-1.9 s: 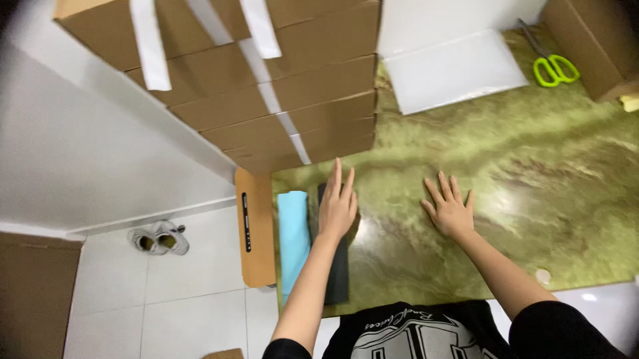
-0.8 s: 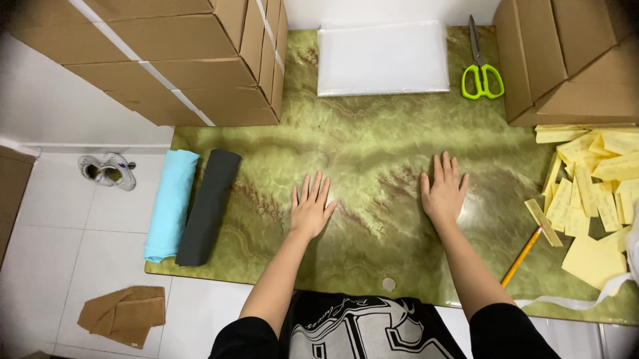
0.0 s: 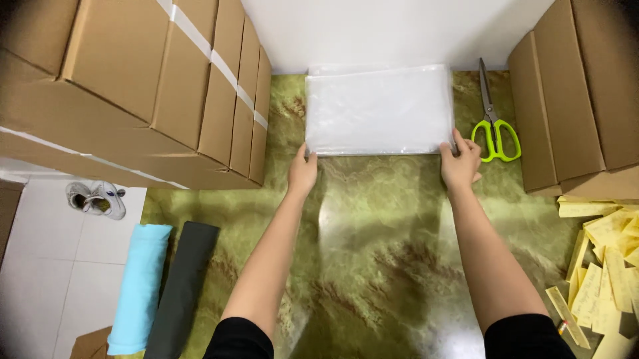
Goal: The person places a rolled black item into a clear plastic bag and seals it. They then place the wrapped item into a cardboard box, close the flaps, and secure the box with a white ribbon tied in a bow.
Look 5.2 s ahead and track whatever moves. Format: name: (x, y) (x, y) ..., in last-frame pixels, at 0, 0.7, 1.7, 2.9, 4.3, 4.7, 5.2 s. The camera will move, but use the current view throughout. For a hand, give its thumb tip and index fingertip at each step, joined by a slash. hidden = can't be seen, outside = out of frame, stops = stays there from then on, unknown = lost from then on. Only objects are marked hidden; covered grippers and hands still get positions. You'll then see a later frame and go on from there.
clear plastic zip bag: (379, 112) (371, 131) (385, 176) (371, 245) (372, 240) (362, 232) (363, 229)
left hand: (314, 155)/(305, 144) (316, 156)/(312, 155) (319, 213)/(324, 213) (341, 308)/(339, 285) (345, 348)/(342, 351) (300, 333)/(297, 337) (338, 354)/(326, 327)
right hand: (441, 144)/(453, 130) (440, 152)/(448, 142) (447, 161)/(445, 158) (431, 319)/(428, 312) (348, 335)/(347, 345) (436, 306)/(434, 310) (466, 299)/(462, 307)

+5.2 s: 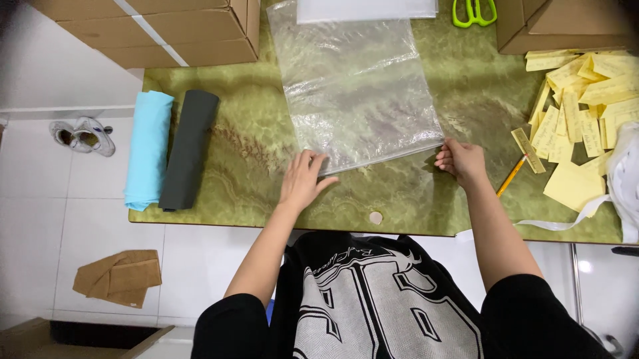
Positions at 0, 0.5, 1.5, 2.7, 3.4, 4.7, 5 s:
rolled black cloth: (189, 151) (189, 151) (189, 151) (189, 151) (192, 142) (429, 176) (431, 175)
clear plastic zip bag: (355, 84) (360, 78) (356, 79) (351, 53) (337, 67) stops
left hand: (336, 180)/(324, 158) (336, 164)/(335, 150) (326, 137)/(320, 143) (315, 144)/(312, 142) (187, 150)/(169, 152) (325, 170)/(334, 157) (323, 169)/(331, 149)
right hand: (445, 138)/(441, 147) (441, 137)/(435, 153) (317, 88)/(324, 38) (314, 100)/(319, 37) (341, 171)/(339, 164) (411, 164)/(431, 158) (425, 149)/(439, 157)

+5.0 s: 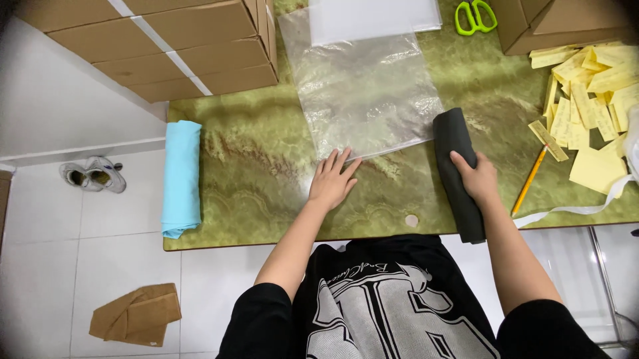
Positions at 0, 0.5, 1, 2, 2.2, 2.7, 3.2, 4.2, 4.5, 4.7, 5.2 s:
rolled black cloth: (458, 176) (455, 192) (430, 173) (399, 139) (397, 144) (395, 143) (377, 118) (394, 131) (394, 132) (392, 127) (384, 83)
clear plastic zip bag: (362, 85) (369, 84) (373, 90) (385, 114) (383, 113) (380, 114) (376, 112) (394, 132) (394, 131) (393, 127) (394, 119)
left hand: (356, 180)/(361, 160) (351, 162)/(362, 147) (360, 175)/(380, 149) (351, 194)/(362, 182) (349, 189)/(327, 171) (353, 187)/(333, 170) (352, 191)/(343, 177) (337, 205)/(333, 198) (350, 171)/(320, 159) (355, 169)/(324, 152) (364, 173)/(327, 145)
right hand: (451, 151)/(464, 158) (441, 175)/(445, 177) (434, 151)/(432, 160) (399, 132)/(450, 135) (404, 151)/(464, 131) (383, 182)/(383, 153) (363, 156)/(362, 126) (420, 175)/(440, 147) (372, 167)/(374, 142) (372, 162)/(369, 139) (368, 120)/(363, 98)

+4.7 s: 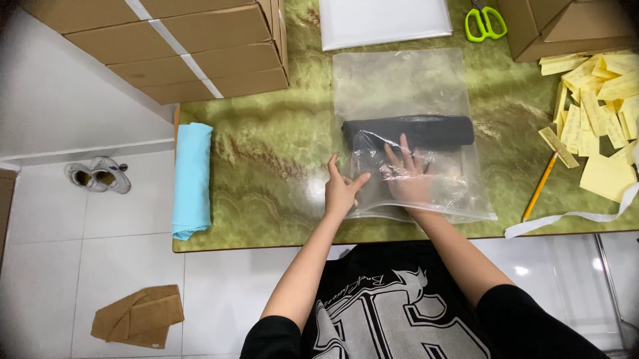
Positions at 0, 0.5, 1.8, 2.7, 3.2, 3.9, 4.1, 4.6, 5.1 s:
rolled black cloth: (407, 134) (400, 90) (397, 67) (397, 67) (391, 75) stops
left hand: (370, 175)/(339, 157) (379, 179)/(341, 150) (342, 176)/(342, 176) (349, 190)/(344, 191) (355, 148)/(340, 125) (365, 126)/(357, 100) (369, 127)/(366, 101) (361, 142)/(351, 122) (374, 189)/(370, 166)
right hand: (386, 168)/(384, 145) (382, 126)/(378, 104) (442, 181)/(464, 154) (443, 202)/(458, 177) (426, 142)/(439, 115) (401, 114)/(407, 92) (368, 123)/(370, 101) (420, 134)/(434, 115) (447, 187)/(467, 168)

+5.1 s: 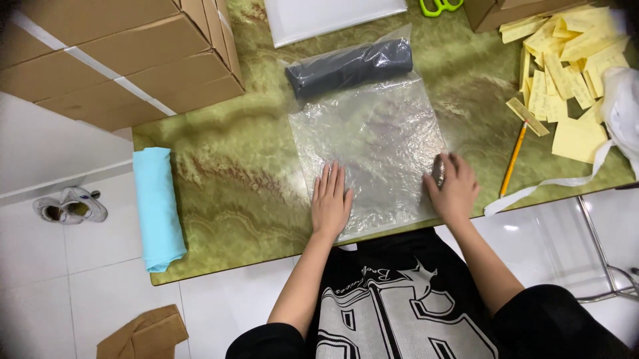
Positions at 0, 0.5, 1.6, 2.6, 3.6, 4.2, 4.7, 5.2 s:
clear plastic zip bag: (367, 138) (369, 141) (362, 145) (359, 148) (363, 147) (372, 129) (373, 140) (374, 140)
left hand: (351, 191)/(343, 168) (446, 221)/(437, 176) (414, 164)/(409, 165) (410, 179)/(404, 185) (405, 190)/(398, 194) (317, 210)/(313, 207) (305, 164)/(295, 160) (304, 149)/(301, 150)
right hand: (424, 177)/(442, 155) (451, 178)/(447, 163) (420, 156)/(417, 163) (419, 163)/(414, 170) (451, 128)/(445, 134) (482, 132)/(482, 155) (448, 130)/(444, 124) (437, 117)/(442, 121)

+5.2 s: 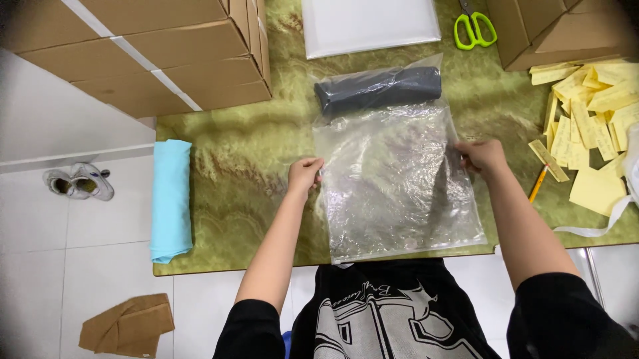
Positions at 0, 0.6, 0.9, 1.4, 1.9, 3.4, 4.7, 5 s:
rolled black cloth: (378, 90) (373, 77) (367, 75) (368, 144) (371, 148) (375, 164) (336, 150) (335, 148)
clear plastic zip bag: (393, 160) (383, 78) (383, 72) (375, 169) (375, 176) (378, 187) (347, 170) (348, 169)
left hand: (323, 160)/(320, 160) (294, 37)/(297, 46) (289, 44)/(295, 49) (300, 211)/(303, 211) (306, 215)/(308, 215) (328, 166)/(307, 158) (307, 187)/(275, 185) (314, 215)/(284, 203)
right hand: (459, 146)/(463, 150) (490, 40)/(487, 45) (495, 63)/(492, 59) (450, 210)/(453, 205) (443, 211)/(445, 215) (431, 169)/(446, 162) (421, 184)/(439, 163) (426, 214)/(445, 186)

